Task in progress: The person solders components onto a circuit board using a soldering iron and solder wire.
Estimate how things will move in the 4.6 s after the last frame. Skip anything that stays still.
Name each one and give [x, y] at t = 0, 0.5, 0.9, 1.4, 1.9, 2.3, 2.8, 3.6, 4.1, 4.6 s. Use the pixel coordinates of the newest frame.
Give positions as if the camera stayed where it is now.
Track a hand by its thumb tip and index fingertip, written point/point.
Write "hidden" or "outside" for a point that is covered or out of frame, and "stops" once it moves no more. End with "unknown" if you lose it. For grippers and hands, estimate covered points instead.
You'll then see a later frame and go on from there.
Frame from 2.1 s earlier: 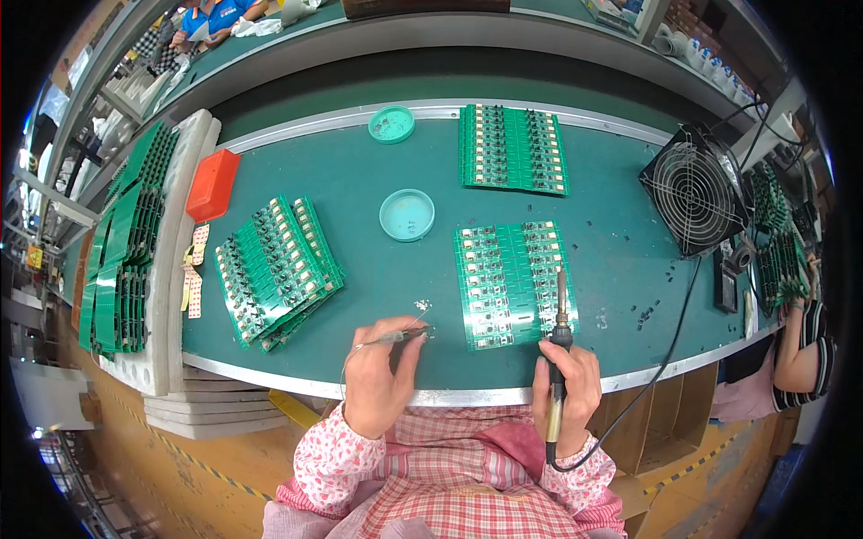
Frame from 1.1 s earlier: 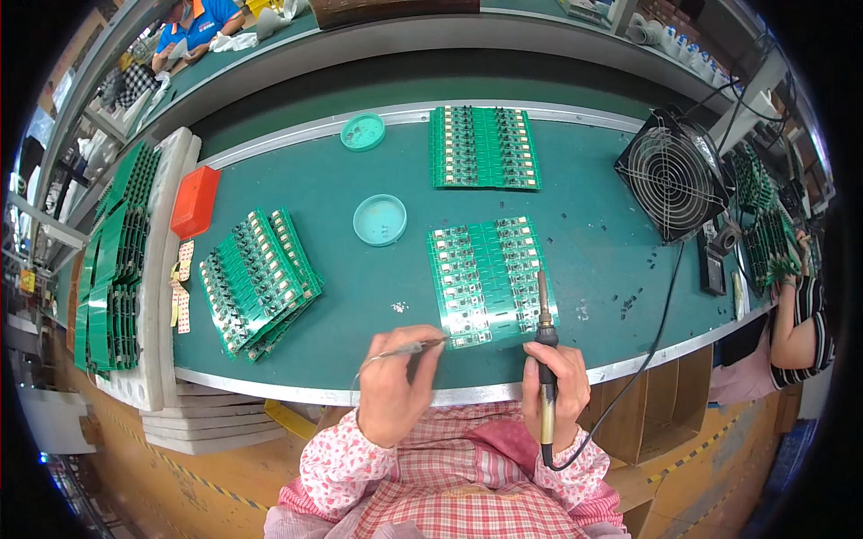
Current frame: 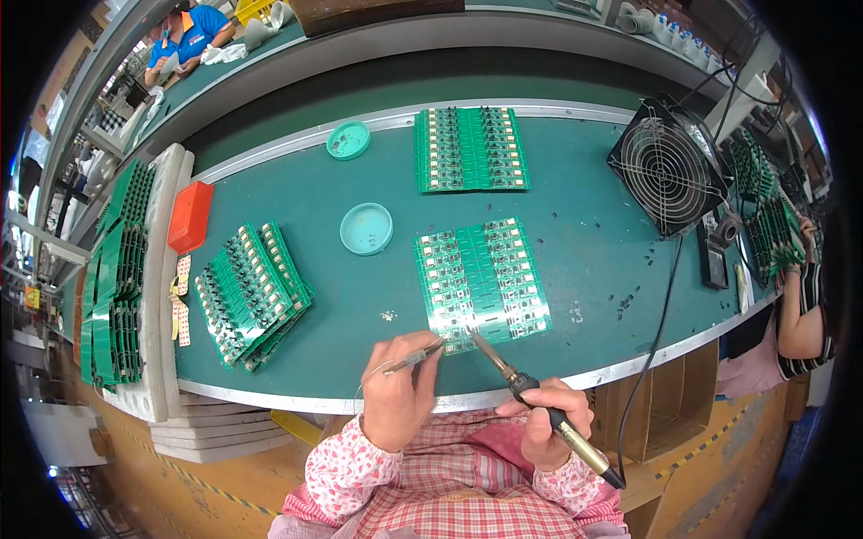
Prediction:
soldering iron: [535, 396] [526, 398] [525, 393] [521, 387] [508, 395] [507, 397] [531, 395] [507, 395] [526, 398] [533, 334]
metal tweezers: [414, 357] [415, 357] [416, 357] [419, 358] [424, 359] [425, 360] [423, 359] [424, 360] [423, 359] [395, 354]
thin solder wire: [368, 375] [371, 373] [373, 372] [373, 372] [375, 374] [375, 376] [375, 375] [376, 375] [375, 375] [349, 375]
right hand: [521, 404]/[528, 392] [513, 413]/[519, 399] [517, 396]/[518, 387] [506, 387]/[508, 380] [493, 395]/[499, 386] [493, 395]/[497, 387] [518, 392]/[522, 385] [491, 389]/[495, 381] [504, 393]/[512, 379] [517, 349]/[518, 318]

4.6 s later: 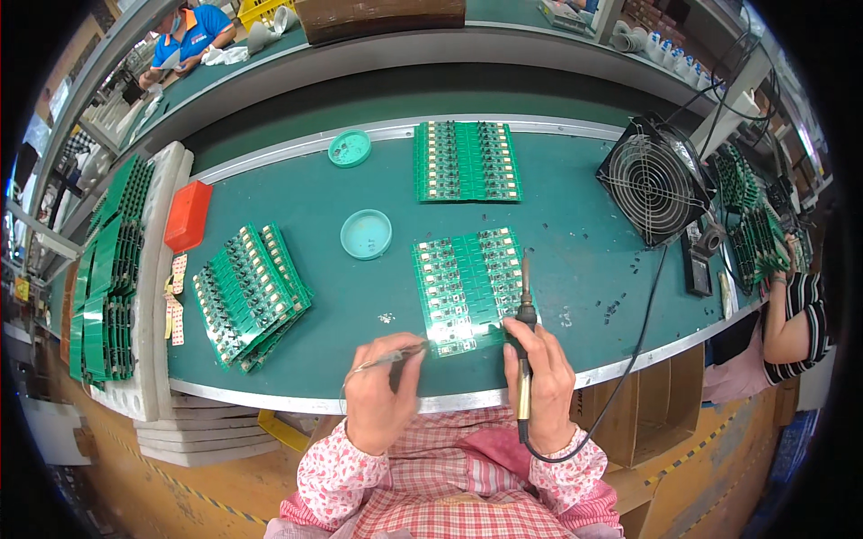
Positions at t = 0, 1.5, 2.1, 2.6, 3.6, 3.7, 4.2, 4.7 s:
soldering iron: [525, 337] [544, 348] [545, 348] [544, 348] [545, 358] [546, 358] [542, 386] [519, 415]
metal tweezers: [391, 356] [363, 358] [359, 359] [360, 359] [403, 365] [403, 367] [412, 367] [413, 368]
thin solder wire: [347, 376] [320, 384] [319, 382] [319, 382] [358, 385] [358, 385] [368, 380] [370, 379]
left hand: [411, 355]/[410, 343] [381, 356]/[380, 346] [379, 356]/[378, 345] [379, 356]/[378, 346] [426, 365]/[428, 350] stops
right hand: [508, 352]/[510, 322] [526, 355]/[533, 336] [528, 357]/[532, 337] [527, 356]/[533, 337] [527, 360]/[535, 342] [527, 360]/[535, 343] [525, 389]/[530, 377] [507, 429]/[510, 412]

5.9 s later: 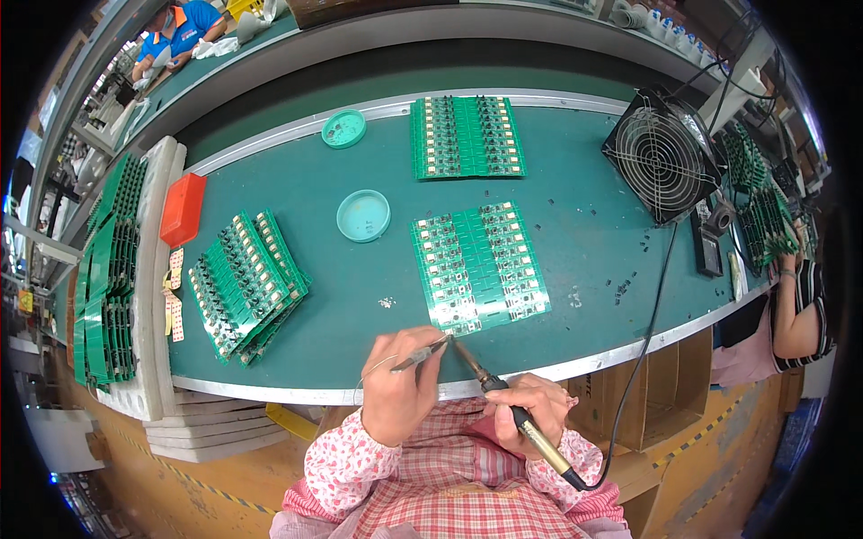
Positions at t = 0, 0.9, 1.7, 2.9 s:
soldering iron: [508, 402] [560, 314] [637, 292] [479, 382]
metal tweezers: [419, 354] [416, 346] [401, 367] hidden
thin solder wire: [374, 367] [371, 367] [353, 390] [383, 401]
green circuit board panel: [479, 267] [477, 269] [500, 258] [496, 344]
left hand: [432, 351]/[437, 335] [436, 350]/[433, 338] [431, 363]/[420, 351] [433, 413]/[442, 394]
right hand: [494, 402]/[494, 392] [530, 338]/[551, 301] [602, 281]/[634, 260] [463, 405]/[461, 391]

